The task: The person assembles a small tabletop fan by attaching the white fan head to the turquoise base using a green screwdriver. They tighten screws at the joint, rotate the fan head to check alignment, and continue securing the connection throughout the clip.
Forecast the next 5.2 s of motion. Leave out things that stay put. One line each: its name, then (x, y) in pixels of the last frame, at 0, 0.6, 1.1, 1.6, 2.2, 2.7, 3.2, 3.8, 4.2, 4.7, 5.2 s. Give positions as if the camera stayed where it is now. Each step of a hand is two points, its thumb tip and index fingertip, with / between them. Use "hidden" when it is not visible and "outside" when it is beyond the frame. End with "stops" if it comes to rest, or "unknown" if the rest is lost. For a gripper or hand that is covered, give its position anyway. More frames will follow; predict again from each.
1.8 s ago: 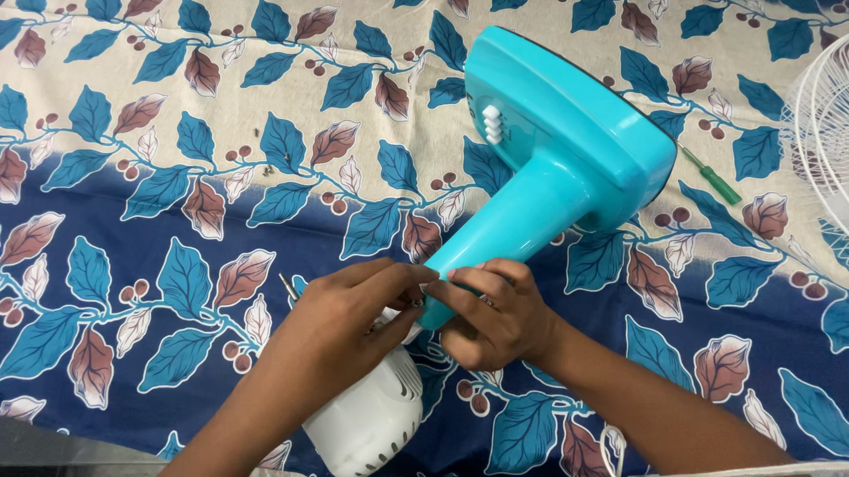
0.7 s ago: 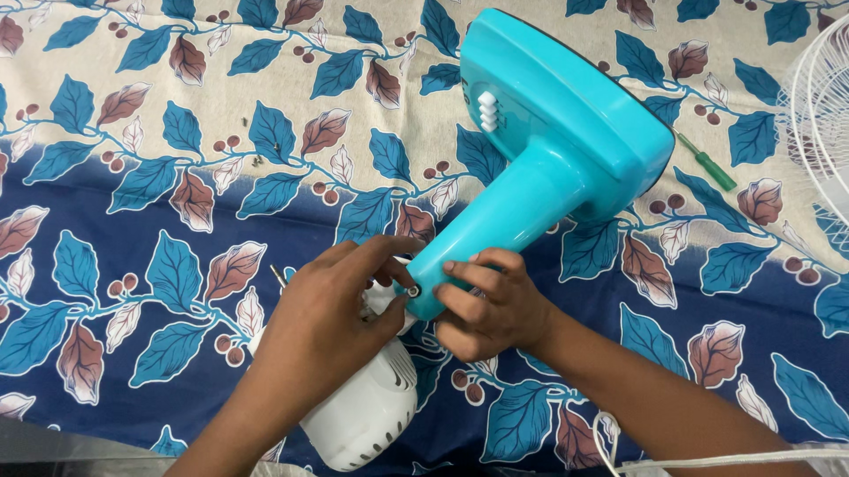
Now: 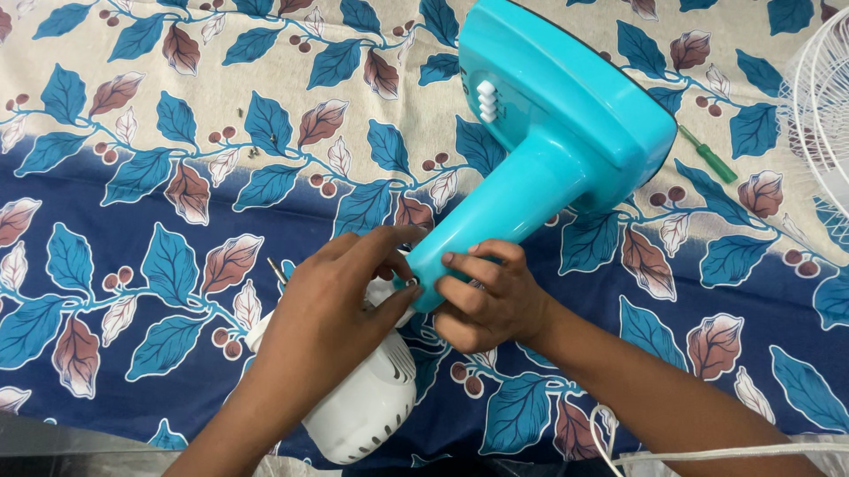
turquoise table fan with white motor head: (511, 205) (509, 202) (496, 200) (522, 207) (540, 245) (532, 258) (527, 259) stops
left hand: (414, 296)/(420, 236) (405, 300)/(419, 248) (481, 445)/(491, 412) (461, 347)/(398, 294) (383, 296)/(413, 274) (389, 297)/(415, 288) (390, 297)/(423, 287) stops
right hand: (430, 307)/(445, 322) (431, 307)/(444, 320) (418, 293)/(419, 276) (425, 279)/(411, 250) (432, 308)/(423, 279) (430, 313)/(422, 291) (412, 315)/(402, 284) (408, 303)/(403, 286) (411, 305)/(405, 286) (413, 311)/(404, 289) (406, 309)/(407, 287)

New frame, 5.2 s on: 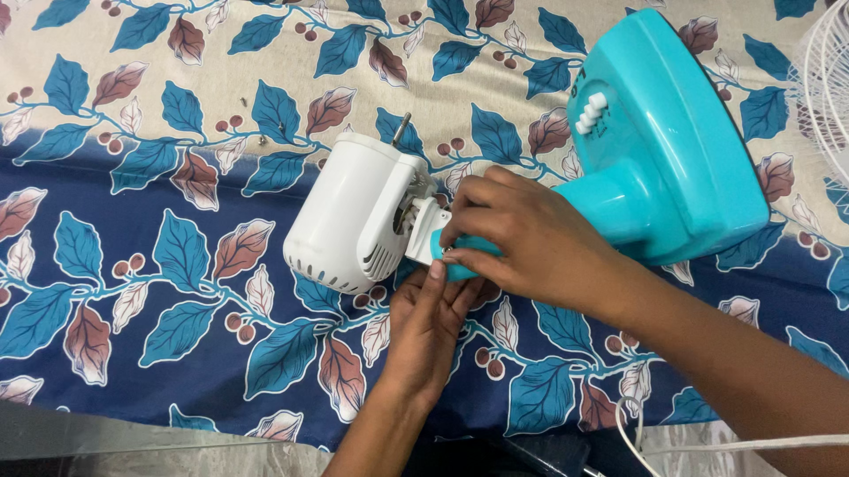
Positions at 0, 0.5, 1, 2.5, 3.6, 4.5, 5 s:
right hand: (454, 265)/(453, 246) (451, 258)/(454, 238) (496, 249)/(445, 236) (465, 258)/(451, 244) (474, 256)/(452, 244) (455, 250)/(459, 228) (456, 255)/(442, 244)

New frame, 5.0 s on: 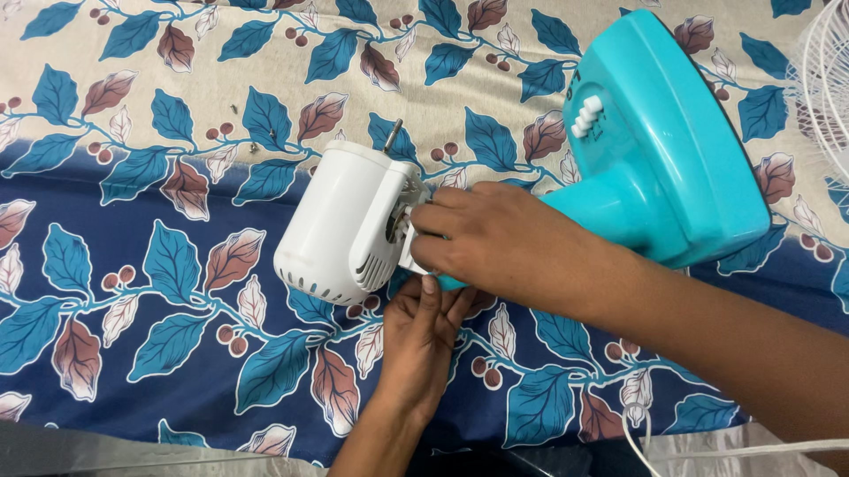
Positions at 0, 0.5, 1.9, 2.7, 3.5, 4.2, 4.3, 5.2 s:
turquoise table fan with white motor head: (554, 216) (559, 213) (554, 218) (548, 233) (550, 228) (554, 225) stops
green screwdriver: hidden hidden hidden (739, 132) (729, 243) (481, 202) stops
left hand: (424, 273)/(458, 271) (429, 274)/(461, 265) (433, 274)/(461, 270) (430, 272)/(455, 262) (416, 267)/(457, 259) (429, 271)/(460, 253) stops
right hand: (451, 267)/(436, 256) (453, 270)/(445, 254) (458, 268)/(453, 259) (779, 128)/(777, 114) (704, 249)/(734, 215) (472, 201)/(471, 199) (474, 200)/(473, 198) (486, 184)/(484, 195)

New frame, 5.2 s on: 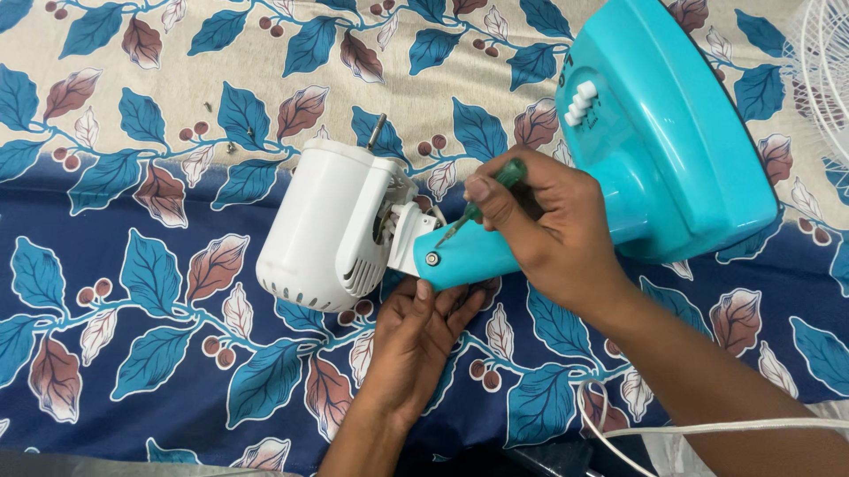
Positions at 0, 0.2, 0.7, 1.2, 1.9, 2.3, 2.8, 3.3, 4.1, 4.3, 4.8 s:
turquoise table fan with white motor head: (552, 221) (553, 222) (553, 221) (555, 222) (548, 222) (555, 221) (556, 218) (562, 210) (575, 174) (571, 170) (637, 63)
green screwdriver: (475, 205) (475, 207) (474, 210) (476, 206) (524, 197) hidden hidden hidden hidden hidden hidden
left hand: (422, 277)/(453, 257) (424, 278)/(455, 257) (425, 277)/(456, 258) (426, 279)/(454, 254) (421, 278)/(447, 253) (414, 308)/(423, 279) (331, 349)/(239, 277) (353, 323)/(269, 258) (350, 322)/(169, 296) (307, 362)/outside unknown
right hand: (475, 188)/(474, 198) (472, 192)/(472, 203) (471, 193)/(470, 201) (472, 179)/(475, 203) (481, 209)/(487, 212) (477, 282)/(452, 234) (471, 234)/(464, 215) (474, 238)/(464, 218) (504, 238)/(499, 165) (515, 211)/(508, 117) (524, 100)/outside

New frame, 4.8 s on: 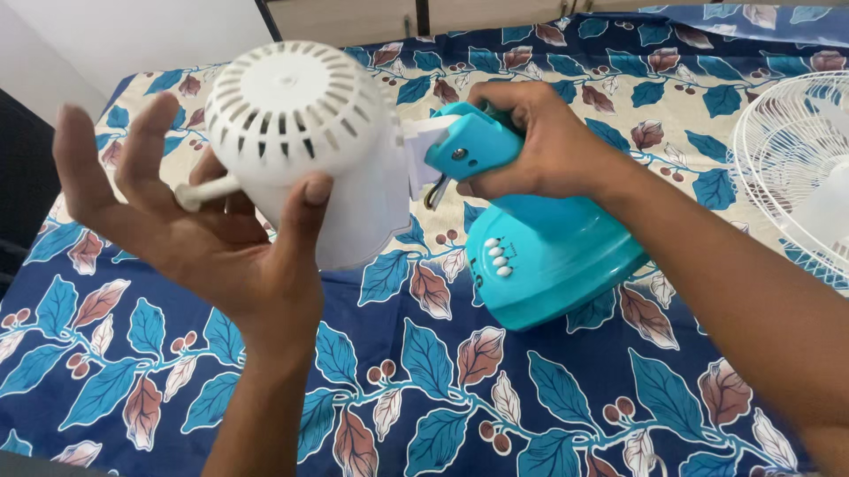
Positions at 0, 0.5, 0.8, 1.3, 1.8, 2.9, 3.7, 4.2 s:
turquoise table fan with white motor head: (497, 172) (537, 163) (547, 178) (532, 179) (507, 155) stops
green screwdriver: hidden hidden hidden (595, 152) (663, 131) (600, 124) (578, 140) (581, 145)
left hand: (322, 198)/(90, 164) (519, 140)/outside (563, 166)/(497, 47) (547, 226)/(507, 170) (545, 172)/(531, 149) stops
right hand: (469, 194)/(462, 146) (526, 174)/(514, 122) (539, 181)/(529, 129) (582, 160)/(571, 149) (699, 122)/(682, 123) (582, 135)/(593, 119) (569, 145)/(577, 135) (561, 141)/(560, 140)

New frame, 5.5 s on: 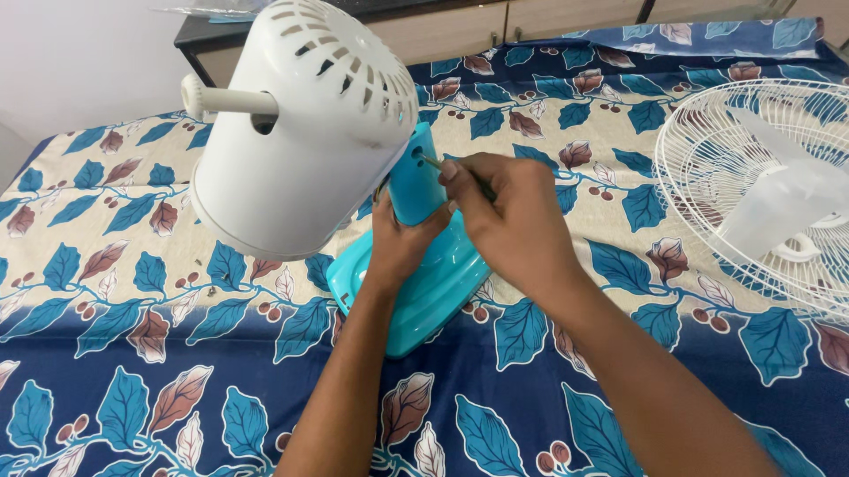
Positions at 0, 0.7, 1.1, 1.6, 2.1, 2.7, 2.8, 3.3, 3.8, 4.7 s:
green screwdriver: (472, 182) (455, 175) (443, 167) (464, 180) (443, 172) (440, 166) (455, 181) (435, 168) stops
right hand: (449, 172)/(444, 181) (445, 167)/(461, 192) (450, 179)/(449, 166) (444, 190)/(460, 181) (443, 174)/(453, 180) (444, 176)/(451, 170) (441, 172)/(448, 180) (439, 180)/(447, 170) (443, 183)/(440, 160) (440, 183)/(449, 173)

